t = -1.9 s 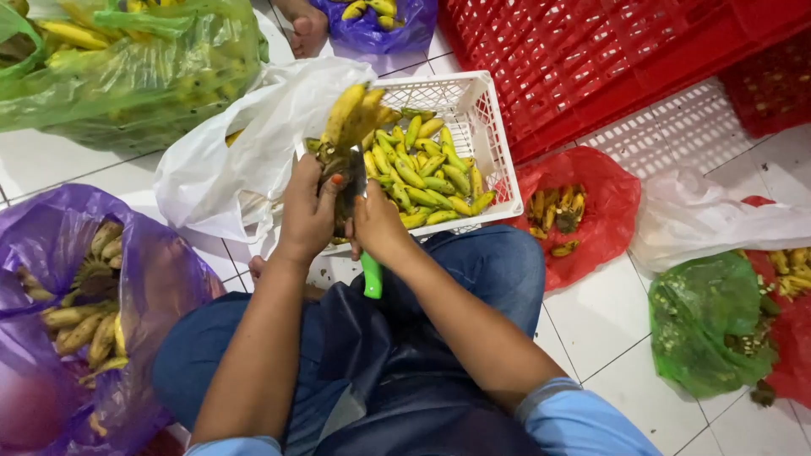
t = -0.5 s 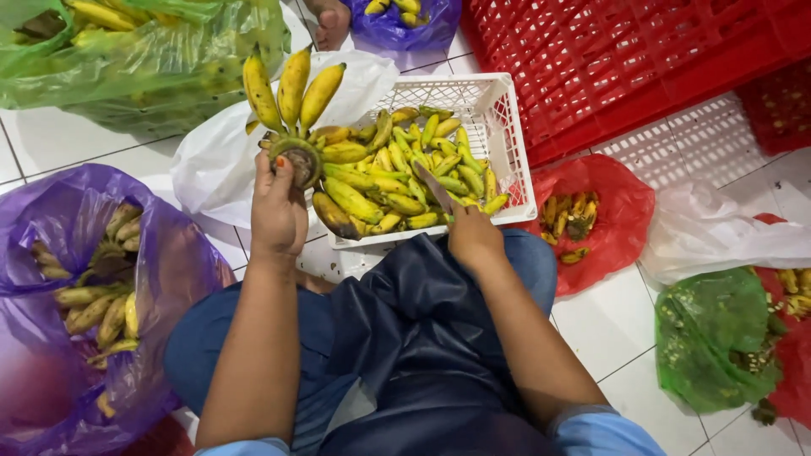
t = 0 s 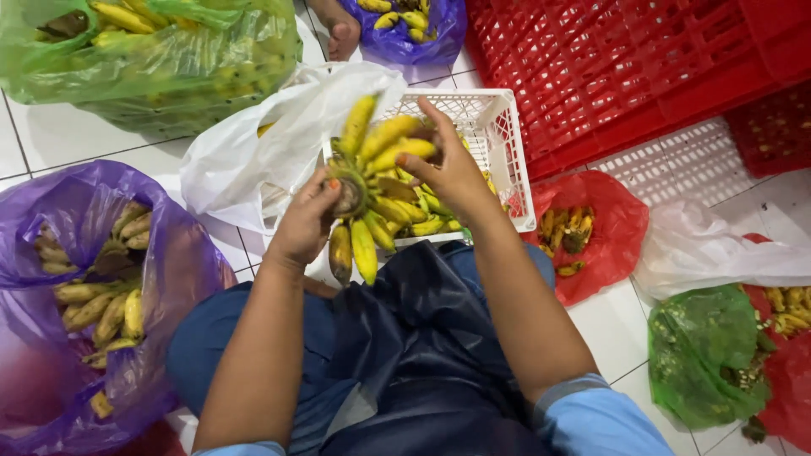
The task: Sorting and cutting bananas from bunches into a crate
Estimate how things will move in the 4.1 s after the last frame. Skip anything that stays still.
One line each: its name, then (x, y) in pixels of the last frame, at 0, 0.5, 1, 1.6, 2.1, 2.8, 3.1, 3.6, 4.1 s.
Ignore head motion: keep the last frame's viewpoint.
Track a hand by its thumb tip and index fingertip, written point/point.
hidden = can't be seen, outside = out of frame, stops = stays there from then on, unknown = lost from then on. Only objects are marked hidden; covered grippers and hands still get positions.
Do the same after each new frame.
green-handled knife: hidden hidden hidden hidden (453, 178) (489, 198) (489, 198) (444, 174) (470, 156)
yellow banana bunch: (367, 187) (372, 194) (380, 213) (378, 207) (379, 175) (380, 182) (381, 182) (354, 152) (355, 147)
left hand: (334, 185)/(342, 167) (356, 189)/(352, 189) (371, 207)/(366, 204) (369, 206)/(364, 207) (361, 206)/(351, 197) (371, 201)/(357, 199) (372, 203)/(358, 201) (342, 182)/(331, 183) (344, 182)/(334, 176)
right hand: (394, 156)/(423, 101) (420, 163)/(420, 149) (416, 172)/(411, 153) (420, 168)/(416, 147) (457, 200)/(465, 189) (400, 179)/(402, 162) (403, 174)/(400, 159) (463, 197)/(468, 182) (478, 183)/(489, 172)

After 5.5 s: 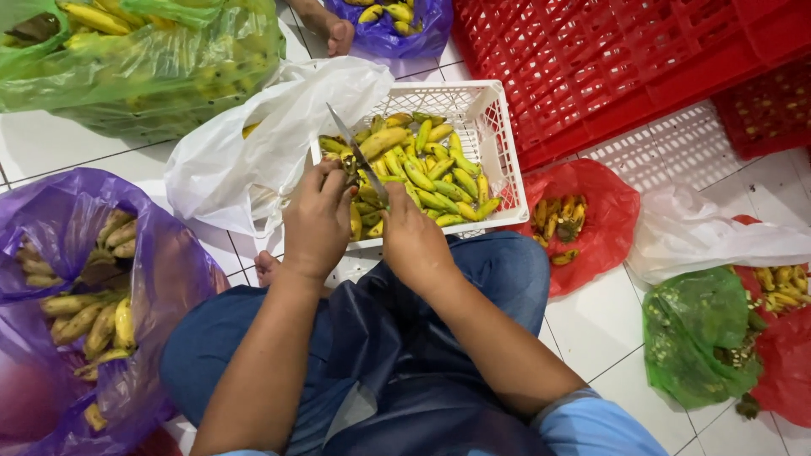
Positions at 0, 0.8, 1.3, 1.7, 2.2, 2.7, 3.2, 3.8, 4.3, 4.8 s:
green-handled knife: (361, 160) (364, 141) (380, 176) (393, 189) (374, 197) (387, 198) (391, 203) hidden hidden hidden
yellow banana bunch: (357, 160) (351, 166) (337, 194) (341, 202) (349, 213) (362, 214) (366, 219) (368, 221) (368, 222) (362, 217)
left hand: (357, 186)/(346, 182) (344, 184)/(337, 183) (295, 177)/(308, 176) (300, 187)/(315, 176) (310, 192)/(324, 184) (329, 193)/(341, 186) (328, 202)/(340, 195) (342, 205)/(353, 199) (341, 204)/(348, 199) (328, 201)/(336, 197)
right hand: (386, 214)/(389, 186) (378, 192)/(383, 171) (414, 202)/(406, 185) (430, 202)/(418, 188) (412, 211)/(395, 196) (404, 225)/(399, 198) (403, 232)/(399, 203) (399, 227)/(397, 204) (402, 227)/(396, 202) (406, 225)/(397, 203)

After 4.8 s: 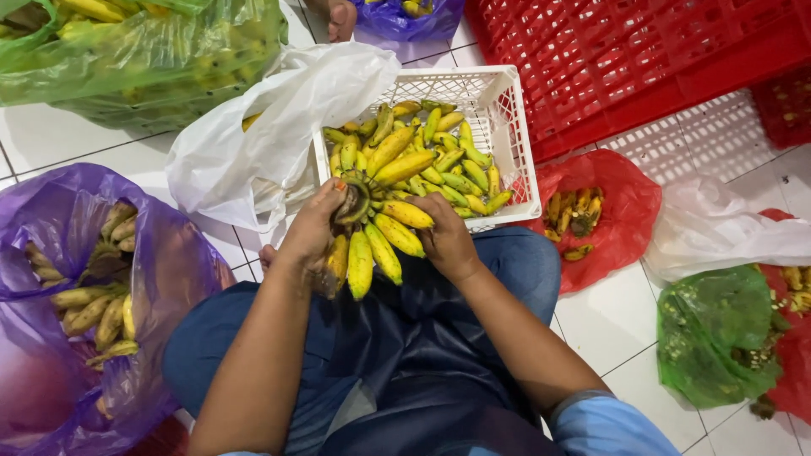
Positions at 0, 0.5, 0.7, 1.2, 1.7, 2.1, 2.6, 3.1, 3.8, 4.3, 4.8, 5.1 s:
green-handled knife: hidden hidden (448, 154) (422, 170) (434, 165) (434, 165) (434, 165) (434, 165) (424, 146) (432, 158) (360, 149) (328, 174)
yellow banana bunch: (373, 208) (361, 202) (349, 186) (297, 164) (303, 160) (297, 159) (302, 154) (307, 143) (271, 133) (264, 136) (258, 132) (252, 129)
left hand: (339, 191)/(347, 187) (331, 180)/(332, 172) (314, 168)/(323, 165) (243, 156)/(259, 159) (251, 158)/(266, 159) (244, 158)/(252, 158) (261, 153)/(270, 147) (293, 167)/(277, 142) (261, 154)/(267, 152) (241, 145)/(257, 146) (235, 140)/(254, 145) (225, 141)/(251, 146)
right hand: (417, 217)/(408, 195) (422, 212)/(425, 191) (447, 192)/(451, 184) (433, 213)/(438, 177) (353, 177)/(356, 161) (345, 199)/(340, 188) (349, 190)/(344, 184) (359, 162)/(362, 138) (440, 159)/(447, 146) (443, 185)/(448, 166) (382, 182)/(388, 166) (339, 188)/(337, 164)

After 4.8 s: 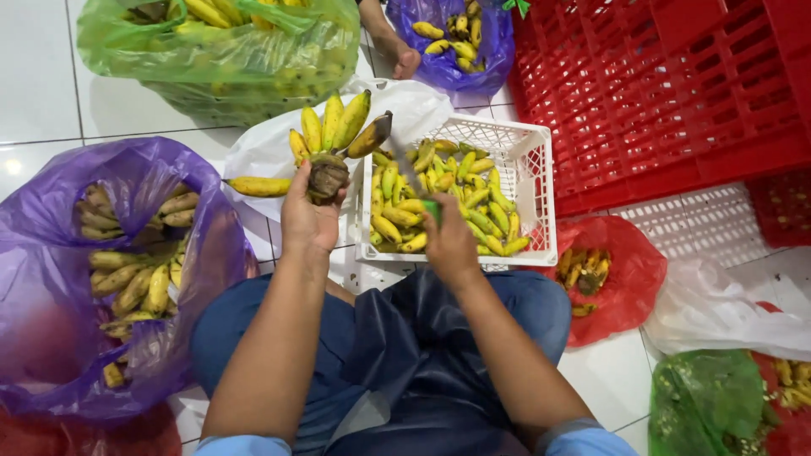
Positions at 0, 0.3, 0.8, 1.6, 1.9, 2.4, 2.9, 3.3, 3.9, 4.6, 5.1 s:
green-handled knife: (413, 180) (385, 198) (351, 178) (273, 134) (301, 149) (305, 158) (292, 149) (332, 153) (490, 204) (476, 194) (476, 194)
yellow banana bunch: (322, 152) (318, 149) (293, 152) (273, 162) (272, 156) (268, 156) (273, 159) (265, 176) (231, 169) (234, 179) (222, 172)
left hand: (302, 156)/(315, 163) (291, 155)/(311, 163) (267, 153)/(278, 160) (250, 156)/(260, 161) (251, 149)/(257, 160) (249, 148)/(257, 160) (250, 153)/(258, 165) (251, 157)/(258, 168) (203, 159)/(223, 152) (198, 161)/(223, 168) (183, 155)/(208, 163)
right hand: (426, 212)/(432, 198) (388, 213)/(389, 191) (371, 203)/(368, 184) (311, 174)/(319, 165) (335, 186)/(338, 174) (341, 195)/(347, 188) (328, 185)/(331, 176) (345, 187)/(349, 181) (495, 233)/(503, 216) (341, 148)/(344, 154) (338, 153)/(343, 131)

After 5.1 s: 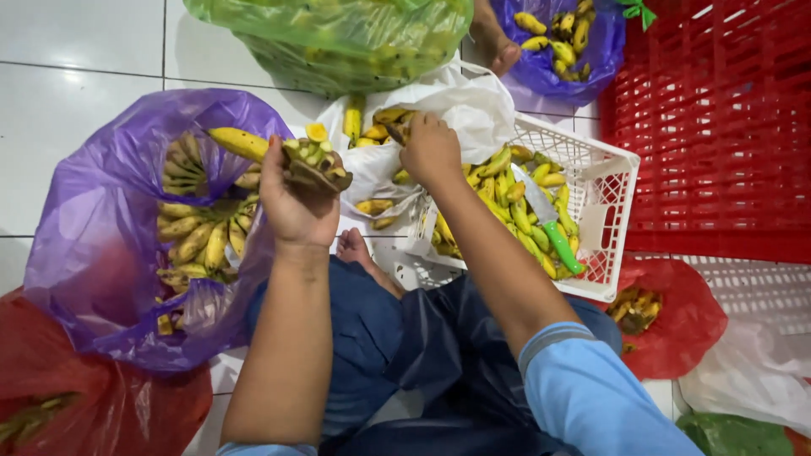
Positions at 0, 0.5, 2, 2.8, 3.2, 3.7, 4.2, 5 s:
yellow banana bunch: (299, 160) (298, 161) (329, 188) (635, 331) (634, 324) stops
blackened overripe banana: (398, 130) (367, 186) (574, 246) (666, 383) (642, 364) hidden hidden hidden
left hand: (270, 143)/(292, 154) (262, 145)/(290, 154) (341, 177)/(343, 181) (677, 373)/(656, 329) (520, 273)/(507, 253) (335, 215)/(343, 206) (350, 151)/(344, 146) (350, 131)/(334, 121)
right hand: (410, 149)/(420, 127) (374, 202)/(370, 169) (544, 250)/(566, 238) (668, 374)/(662, 366) (644, 353)/(649, 351) (660, 341)/(667, 351) (570, 271)/(582, 262) (357, 237)/(361, 227)

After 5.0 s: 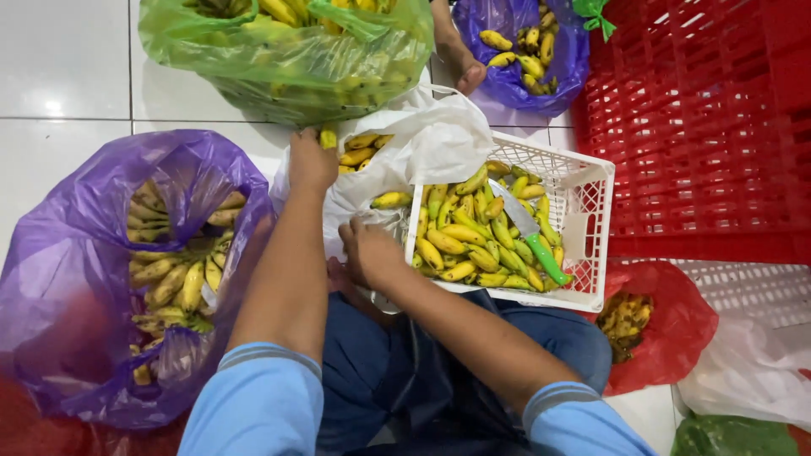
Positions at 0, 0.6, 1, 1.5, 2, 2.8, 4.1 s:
green-handled knife: (527, 228) (527, 228) (527, 228) (527, 228) (519, 217) (531, 246) (509, 235)
green-yellow banana bunch: (177, 220) (177, 220) (177, 220) (177, 220) (177, 220) (177, 220) (159, 202)
cut yellow-green banana: (328, 138) (358, 135) (471, 193) hidden hidden hidden hidden
small yellow-green banana: (392, 200) (382, 197) (556, 219) hidden hidden hidden hidden
left hand: (332, 148)/(316, 139) (359, 138)/(368, 127) (465, 208)/(453, 180) (427, 207)/(424, 205) (212, 255)/(218, 280) (177, 282)/(169, 275) (138, 193)/(108, 195)
right hand: (346, 251)/(349, 241) (380, 203)/(381, 193) (539, 212)/(556, 198) (639, 313)/(656, 314) (526, 252)/(546, 240) (534, 275)/(539, 260) (523, 278)/(531, 258)

